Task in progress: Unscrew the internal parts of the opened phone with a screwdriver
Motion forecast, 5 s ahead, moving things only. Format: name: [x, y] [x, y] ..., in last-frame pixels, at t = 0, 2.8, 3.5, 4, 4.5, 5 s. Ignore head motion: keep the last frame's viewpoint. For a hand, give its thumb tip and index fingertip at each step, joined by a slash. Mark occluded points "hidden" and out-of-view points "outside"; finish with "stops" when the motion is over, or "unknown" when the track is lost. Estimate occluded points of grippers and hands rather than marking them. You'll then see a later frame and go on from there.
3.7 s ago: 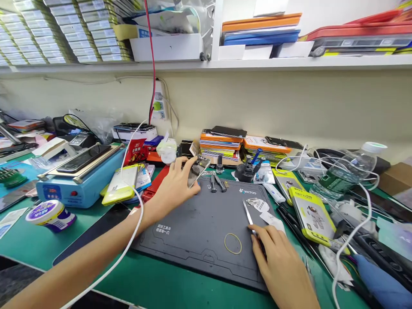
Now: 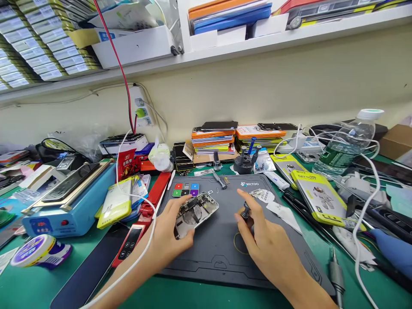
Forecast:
opened phone with exposed internals: [196, 214] [184, 174] [193, 174] [188, 185] [194, 227] [202, 232]
gray precision screwdriver: [247, 214] hidden [241, 209] [243, 211] [229, 211] [224, 213]
left hand: [187, 225]/[191, 195] [148, 265]/[158, 266] [191, 184]/[184, 174] [181, 198]/[180, 189] [198, 249]/[185, 222] [205, 269]/[196, 240]

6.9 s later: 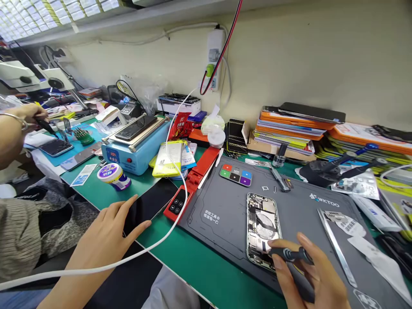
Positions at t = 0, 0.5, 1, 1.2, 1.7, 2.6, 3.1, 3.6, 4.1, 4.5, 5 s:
black smartphone: [148, 206] [181, 208] [227, 211] [252, 213] [237, 157] [242, 167] [241, 170] [246, 169] [244, 175] [244, 178] [238, 178]
gray precision screwdriver: [290, 255] [287, 257] [294, 255] [293, 253] [333, 227] [315, 208] [299, 203] hidden hidden hidden hidden
right hand: [277, 258]/[290, 235] [284, 269]/[301, 240] [288, 267]/[303, 238] [290, 265]/[306, 233] [339, 231]/[350, 200] [310, 207]/[314, 181] [310, 209]/[301, 196] [272, 187]/[274, 168] [261, 189]/[258, 170] [260, 189]/[258, 172] [256, 192]/[252, 175]

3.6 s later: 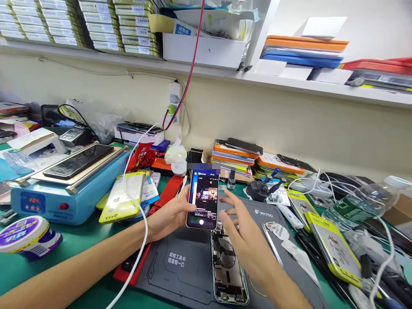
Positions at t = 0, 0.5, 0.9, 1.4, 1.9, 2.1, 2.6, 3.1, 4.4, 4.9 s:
black smartphone: [203, 197] [202, 203] [203, 205] [198, 206] [196, 207] [197, 206] [203, 208] [207, 213] [210, 185] [223, 176]
dark gray precision screwdriver: [232, 200] [232, 200] [232, 200] [232, 200] [232, 200] [232, 200] [232, 200] [232, 200] [232, 200] [239, 212]
left hand: [198, 206]/[204, 188] [198, 202]/[204, 188] [198, 196]/[206, 192] [194, 192]/[203, 194] [197, 196]/[201, 192] [194, 192]/[202, 193] [196, 200]/[206, 192] [194, 205]/[207, 199] [196, 172]/[200, 167] [208, 161]/[214, 160]
right hand: [224, 212]/[224, 192] [216, 215]/[213, 196] [215, 215]/[214, 197] [212, 219]/[210, 200] [210, 222]/[207, 200] [210, 221]/[208, 199] [212, 216]/[213, 198] [215, 215]/[215, 201] [244, 204]/[236, 198] [259, 224]/[250, 215]

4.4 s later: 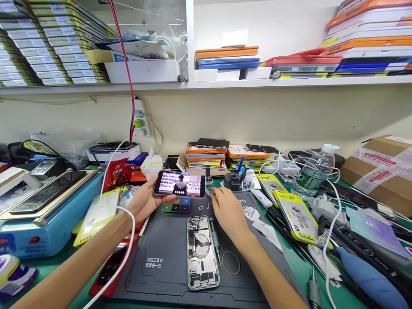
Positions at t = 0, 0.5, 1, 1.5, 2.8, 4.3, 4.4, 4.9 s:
black smartphone: [180, 185] [194, 174] [202, 180] stops
dark gray precision screwdriver: [210, 195] [216, 203] stops
left hand: [163, 176]/[170, 170] [176, 163]/[185, 160] [186, 168]/[192, 167] [197, 180]/[195, 167] [197, 174]/[198, 174] [199, 177]/[198, 173] [199, 178]/[199, 172] [193, 174]/[195, 169]
right hand: [212, 195]/[208, 191] [230, 209]/[223, 203] [232, 211]/[227, 206] stops

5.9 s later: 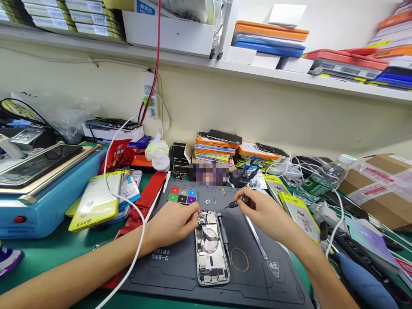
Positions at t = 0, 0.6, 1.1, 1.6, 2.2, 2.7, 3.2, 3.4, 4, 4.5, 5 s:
opened phone with exposed internals: [211, 247] [211, 249] [211, 251] [210, 238] [209, 229] stops
gray precision screwdriver: [223, 232] [223, 232] [223, 232] [223, 232] [223, 232] [223, 232] [223, 232] [223, 232] [222, 220] [229, 216] [222, 216]
dark gray precision screwdriver: [237, 203] [232, 198] [231, 200] [232, 201] [231, 200] [225, 209] [225, 209] [225, 209] [225, 209] hidden hidden
left hand: [196, 214]/[194, 218] [198, 226]/[193, 227] [203, 304]/[200, 266] [207, 275]/[197, 255] [199, 230]/[187, 237] [198, 232]/[186, 240] stops
right hand: [240, 200]/[236, 201] [232, 202]/[229, 197] [231, 207]/[230, 186] [231, 207]/[228, 188] [231, 207]/[228, 187] [228, 213]/[226, 194] [218, 222]/[232, 230] [216, 227]/[229, 228] [226, 215]/[229, 221] [227, 220]/[223, 218] [225, 223]/[215, 205]

